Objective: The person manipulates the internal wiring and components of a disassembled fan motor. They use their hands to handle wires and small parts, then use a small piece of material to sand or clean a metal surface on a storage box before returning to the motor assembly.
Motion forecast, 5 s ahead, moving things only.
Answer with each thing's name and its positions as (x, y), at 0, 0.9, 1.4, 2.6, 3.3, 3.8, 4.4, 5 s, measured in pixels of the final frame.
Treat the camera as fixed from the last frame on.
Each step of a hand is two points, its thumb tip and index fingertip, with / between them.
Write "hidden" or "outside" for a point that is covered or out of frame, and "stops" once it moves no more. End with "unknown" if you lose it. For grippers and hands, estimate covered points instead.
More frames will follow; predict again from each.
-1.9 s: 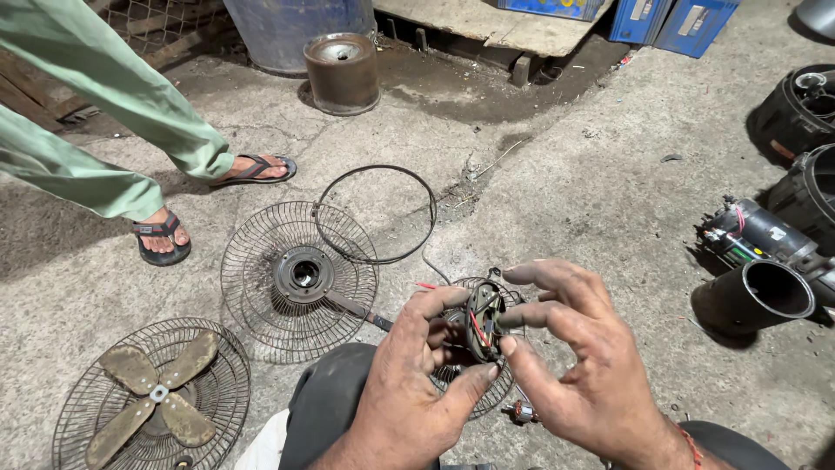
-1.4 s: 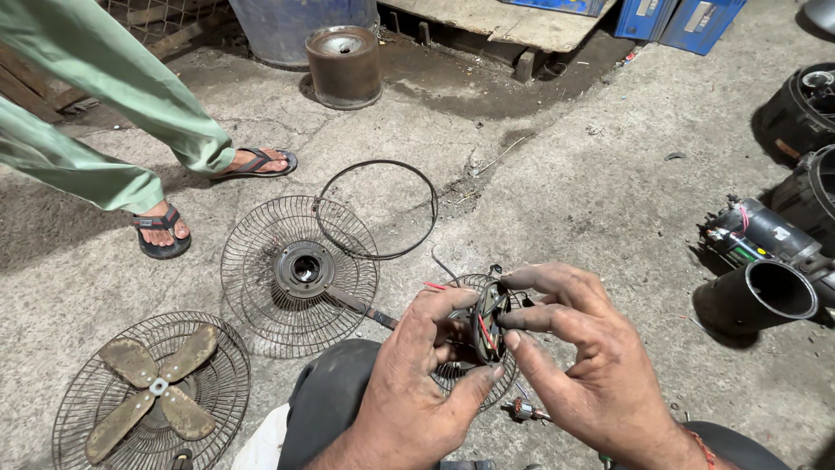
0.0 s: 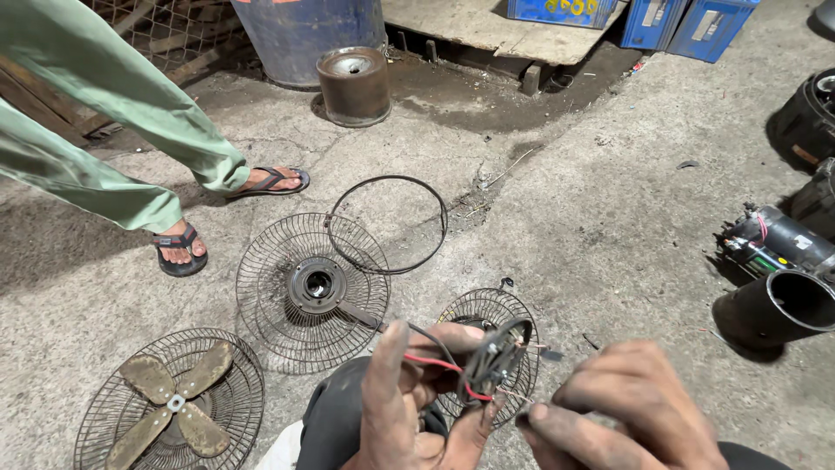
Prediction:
round motor end cap with red and black wires: (496, 362) (506, 349) (509, 354) (512, 367) (509, 363) (510, 352) (504, 350) (505, 360)
left hand: (491, 408)/(390, 322) (453, 342)/(473, 311) (457, 357)/(479, 317) (490, 399)/(497, 341) (491, 398)/(493, 339) (498, 399)/(493, 357) (491, 401)/(468, 332) (497, 416)/(465, 334)
right hand: (515, 415)/(534, 403) (536, 400)/(541, 350) (544, 408)/(545, 363) (521, 386)/(515, 361) (525, 394)/(522, 352) (522, 383)/(524, 366) (514, 390)/(518, 369) (526, 375)/(530, 355)

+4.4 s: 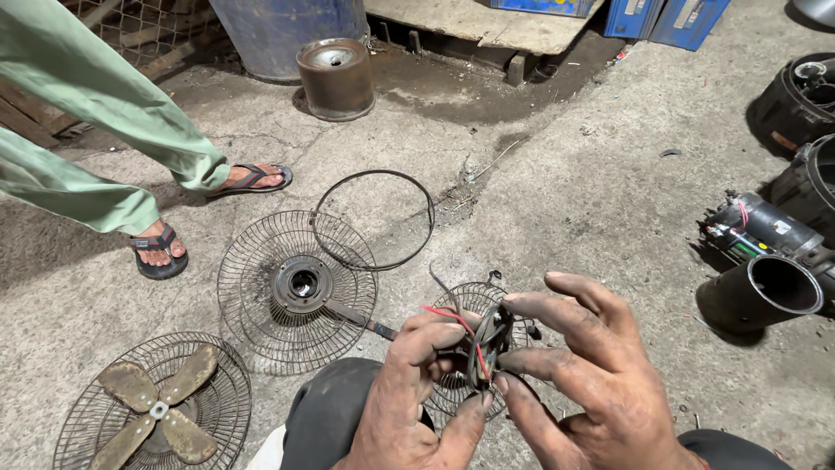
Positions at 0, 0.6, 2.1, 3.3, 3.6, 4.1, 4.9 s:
round motor end cap with red and black wires: (489, 346) (491, 357) (572, 346) (561, 366) (561, 366) hidden hidden
grey sandpaper strip: hidden hidden outside (501, 459) (531, 450) outside (218, 453)
small carbon brush with copper lead: hidden (497, 354) (687, 448) (728, 445) (662, 404) hidden hidden
left hand: (478, 398)/(453, 329) (485, 414)/(450, 331) (562, 343)/(570, 347) (542, 410)/(537, 404) (518, 322)/(516, 308) (333, 370)/(333, 353) (372, 449)/(365, 372)
right hand: (501, 386)/(505, 365) (513, 370)/(516, 351) (696, 453)/(688, 442) (734, 448)/(730, 436) (688, 424)/(682, 408) (389, 452)/(380, 431) (389, 429)/(380, 408)

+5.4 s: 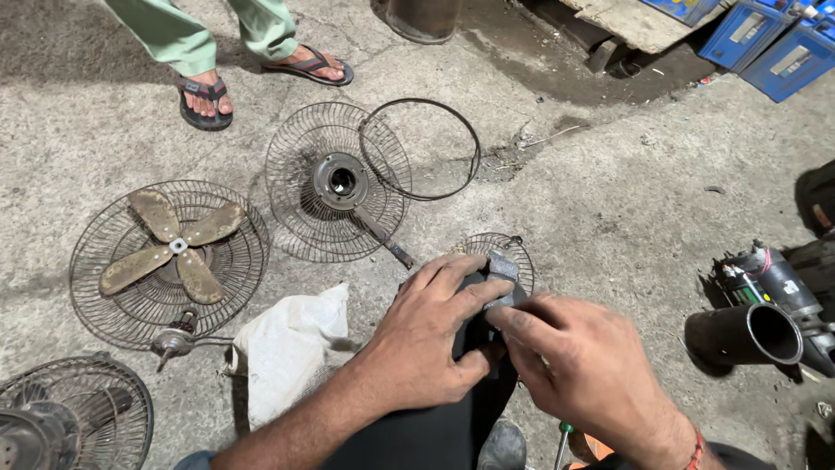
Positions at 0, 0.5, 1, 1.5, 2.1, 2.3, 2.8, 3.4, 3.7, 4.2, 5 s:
grey sandpaper strip: (500, 294) (524, 300) (522, 284) (513, 283) (510, 284) (510, 282) (513, 280) (516, 283) (517, 288) (521, 296) (531, 299)
left hand: (480, 359)/(503, 282) (501, 357)/(513, 280) (499, 356)/(509, 275) (502, 359)/(505, 270) (495, 363)/(501, 268) (494, 364)/(501, 268) stops
right hand: (510, 346)/(494, 312) (524, 342)/(517, 316) (519, 336)/(513, 313) (518, 334)/(514, 310) (509, 341)/(507, 319) (511, 333)/(509, 312) (506, 350)/(504, 326) (507, 336)/(506, 313) (511, 325)/(511, 302) (502, 347)/(505, 326) (508, 325)/(509, 306)

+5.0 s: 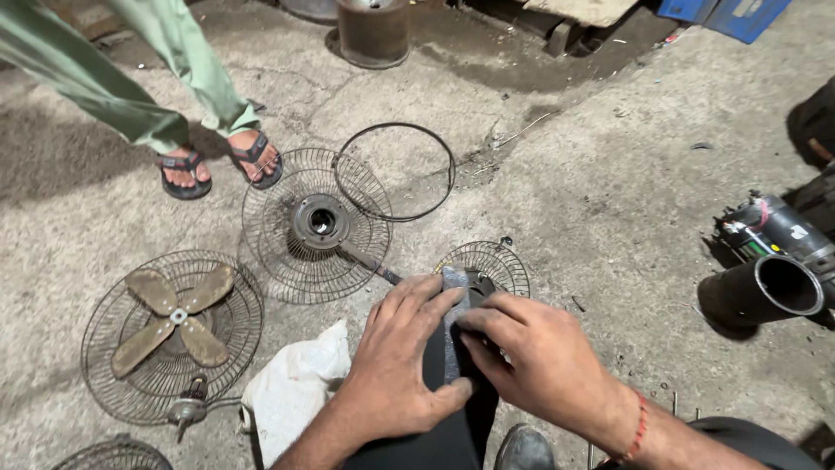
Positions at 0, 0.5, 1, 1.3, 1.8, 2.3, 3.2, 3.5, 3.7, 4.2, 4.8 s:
small carbon brush with copper lead: hidden hidden hidden hidden hidden hidden hidden hidden (466, 359) (468, 341) hidden
right hand: (468, 343)/(465, 324) (464, 368)/(458, 343) (466, 340)/(460, 317) (465, 340)/(459, 317) (462, 351)/(458, 329) (462, 372)/(456, 350) (465, 353)/(459, 332) (466, 375)/(458, 352) (478, 372)/(469, 361) (483, 350)/(476, 336) (462, 356)/(458, 337)

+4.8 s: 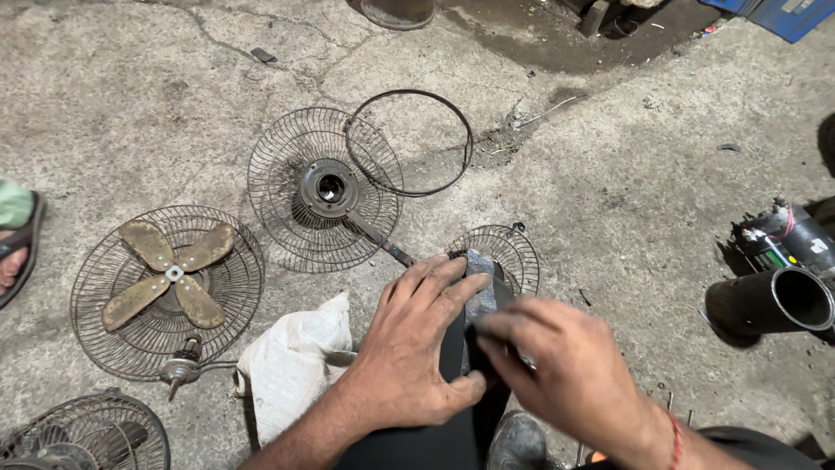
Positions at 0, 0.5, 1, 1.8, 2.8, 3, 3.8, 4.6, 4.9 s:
round motor end cap with red and black wires: hidden hidden hidden (581, 326) (646, 289) (698, 248) (574, 283) (587, 291) (588, 292)
grey sandpaper strip: (476, 305) (474, 311) (476, 315) hidden (503, 393) stops
small carbon brush with copper lead: hidden hidden hidden (668, 394) (735, 361) (782, 317) (575, 289) (568, 296) (564, 298)
left hand: (472, 382)/(481, 273) (473, 384)/(479, 276) (468, 388)/(475, 279) (492, 390)/(485, 385) (619, 294)/(612, 292) (647, 257)/(633, 257) (548, 293)/(544, 287) (549, 304)/(549, 298) (550, 304)/(550, 297)
right hand: (485, 346)/(483, 326) (488, 338)/(486, 318) (486, 383)/(479, 361) (682, 400)/(673, 395) (752, 366)/(743, 359) (807, 335)/(785, 305) (590, 309)/(594, 286) (582, 314)/(584, 291) (581, 316)/(579, 293)

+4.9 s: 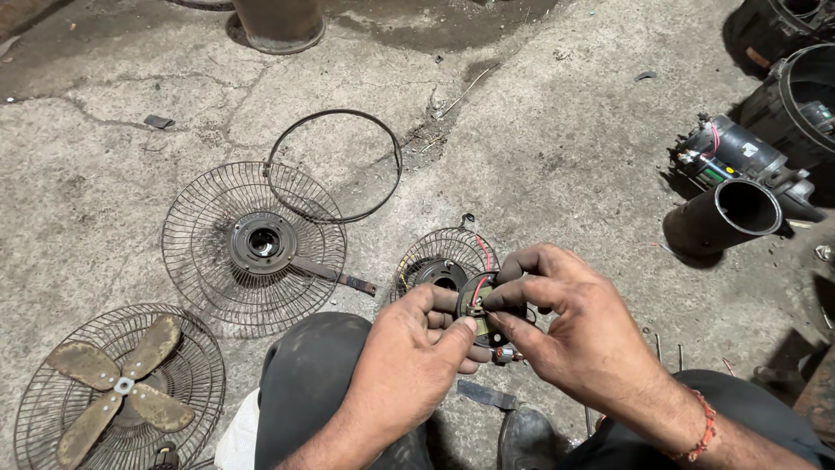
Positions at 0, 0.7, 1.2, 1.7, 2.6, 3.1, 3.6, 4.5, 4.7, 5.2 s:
round motor end cap with red and black wires: (488, 309) (481, 286) (482, 284) (492, 285) (498, 288) (508, 302) (515, 304) (511, 308) (507, 311) (504, 310)
left hand: (470, 320)/(473, 310) (470, 314)/(463, 301) (479, 324)/(475, 308) (491, 334)/(478, 308) (492, 338)/(476, 303) (469, 327)/(476, 292) (465, 322)/(477, 280) (485, 358)/(470, 299) (493, 368)/(471, 305) (493, 370)/(467, 305)
right hand: (501, 324)/(494, 301) (485, 333)/(496, 284) (500, 316)/(496, 293) (509, 318)/(506, 298) (517, 323)/(513, 298) (526, 332)/(516, 299) (526, 337)/(518, 307) (501, 367)/(514, 321) (516, 350)/(517, 323) (515, 341)/(523, 325)

